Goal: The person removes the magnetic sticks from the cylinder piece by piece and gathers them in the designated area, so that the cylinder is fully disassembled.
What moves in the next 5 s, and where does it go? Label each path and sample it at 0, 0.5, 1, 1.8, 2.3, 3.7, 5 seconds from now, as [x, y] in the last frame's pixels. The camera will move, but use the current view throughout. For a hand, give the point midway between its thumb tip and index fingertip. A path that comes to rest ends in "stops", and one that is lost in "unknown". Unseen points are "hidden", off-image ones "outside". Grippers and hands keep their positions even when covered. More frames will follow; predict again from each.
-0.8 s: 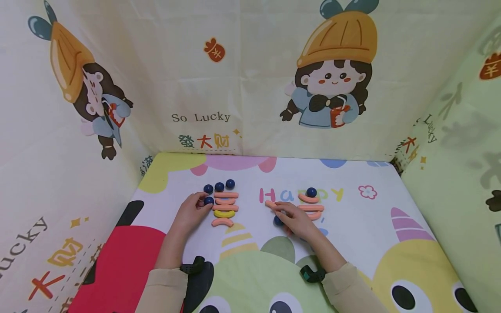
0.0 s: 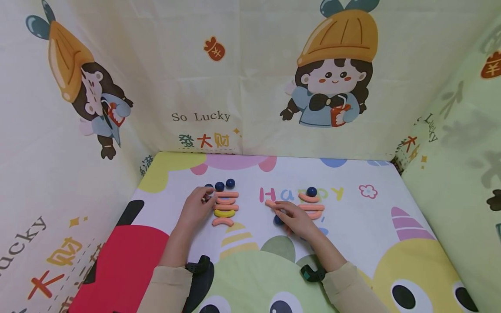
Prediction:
straight pink magnetic stick: [274, 206] [274, 206] [274, 206] [274, 205] [271, 205] [249, 205] [223, 226]
left hand: [215, 195] [246, 194] [269, 201] [274, 206] [274, 206] [250, 209] [224, 232]

